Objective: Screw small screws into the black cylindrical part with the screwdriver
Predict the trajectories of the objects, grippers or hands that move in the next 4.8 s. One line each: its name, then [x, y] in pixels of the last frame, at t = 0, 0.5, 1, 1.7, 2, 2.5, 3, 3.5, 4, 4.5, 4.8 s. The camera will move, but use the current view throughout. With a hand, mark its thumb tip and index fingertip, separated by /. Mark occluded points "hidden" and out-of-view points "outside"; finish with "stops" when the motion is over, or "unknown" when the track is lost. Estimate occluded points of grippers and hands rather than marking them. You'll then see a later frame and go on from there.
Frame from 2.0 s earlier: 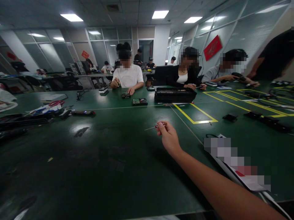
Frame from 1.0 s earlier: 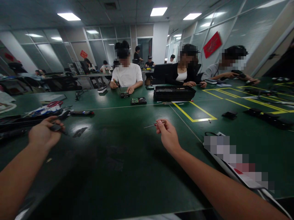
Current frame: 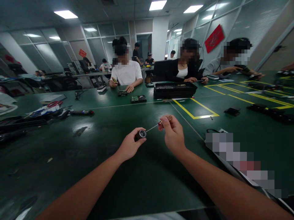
small precision screwdriver: [159, 123] [156, 125] [155, 125] [155, 126] [154, 128] [153, 129] [153, 129] [153, 128] [152, 126] [156, 124] [155, 125]
right hand: [163, 117]/[160, 121] [154, 121]/[155, 124] [155, 119]/[156, 125] [153, 120]/[157, 129] [152, 122]/[157, 132] [153, 122]/[151, 128] [154, 122]/[150, 126] [154, 125]/[149, 122] [153, 123]/[153, 121] [160, 118]/[158, 121] [158, 120]/[156, 122]

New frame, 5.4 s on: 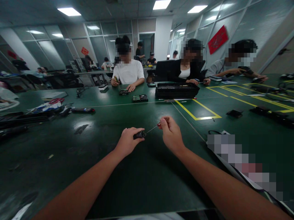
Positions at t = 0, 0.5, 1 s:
black cylindrical part with silver rim: [140, 135] [133, 126] [148, 139]
left hand: [143, 139]/[145, 130] [138, 128]/[138, 123] [152, 143]/[153, 138]

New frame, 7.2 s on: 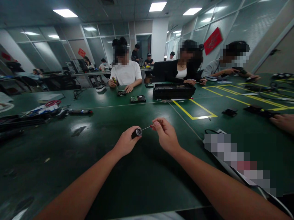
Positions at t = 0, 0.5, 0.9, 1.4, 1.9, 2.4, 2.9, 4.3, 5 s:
small precision screwdriver: [152, 126] [153, 125] [154, 128] [152, 128] [152, 128] [152, 129] [150, 126] [157, 124] [159, 123]
black cylindrical part with silver rim: [137, 133] [137, 132] [137, 133] [137, 133] [137, 134] [136, 133] [135, 132] [134, 130] [149, 139]
left hand: [140, 136]/[142, 130] [140, 135]/[142, 128] [140, 135]/[142, 128] [140, 136]/[142, 128] [140, 137]/[142, 129] [138, 136]/[140, 128] [138, 135]/[140, 128] [138, 132]/[138, 126] [156, 143]/[156, 139]
right hand: [155, 122]/[152, 123] [153, 121]/[156, 128] [154, 121]/[161, 134] [152, 126]/[150, 125] [153, 125]/[151, 119] [152, 126]/[149, 121] [151, 125]/[151, 124] [157, 119]/[157, 121] [158, 119]/[157, 121]

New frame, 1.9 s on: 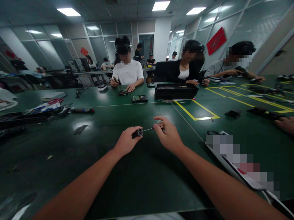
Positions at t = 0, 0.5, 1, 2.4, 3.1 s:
small precision screwdriver: [154, 128] [153, 129] [152, 126] [159, 124] [160, 123]
black cylindrical part with silver rim: [138, 133] [137, 133] [136, 131] [135, 129] [150, 139]
left hand: [141, 136]/[143, 129] [140, 135]/[142, 128] [139, 135]/[141, 127] [139, 131]/[139, 126] [158, 143]/[157, 139]
right hand: [154, 125]/[152, 119] [154, 126]/[150, 121] [153, 125]/[152, 124] [159, 119]/[158, 121] [160, 119]/[158, 121]

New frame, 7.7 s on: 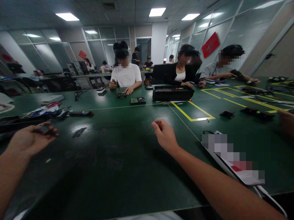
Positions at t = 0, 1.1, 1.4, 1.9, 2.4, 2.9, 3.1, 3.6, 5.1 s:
small precision screwdriver: [155, 126] [150, 129] [150, 129] [150, 131] [150, 131] [149, 132] [149, 133] [148, 134] [149, 130]
black cylindrical part with silver rim: [45, 130] [135, 136] stops
left hand: [43, 130]/[50, 125] [139, 140]/[140, 135] [139, 139]/[140, 134] stops
right hand: [153, 123]/[152, 125] [152, 126]/[151, 125] [151, 126]/[150, 127] [149, 127]/[155, 135] [151, 125]/[150, 131] [150, 129]/[146, 127] [149, 129]/[146, 123] [148, 132]/[146, 126] [150, 128]/[149, 129]

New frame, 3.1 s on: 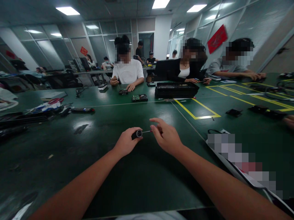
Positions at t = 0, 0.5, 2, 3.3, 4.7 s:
right hand: [152, 127]/[149, 121] [151, 130]/[148, 124] [153, 125]/[152, 126] [151, 130]/[147, 124] [157, 122]/[155, 124]

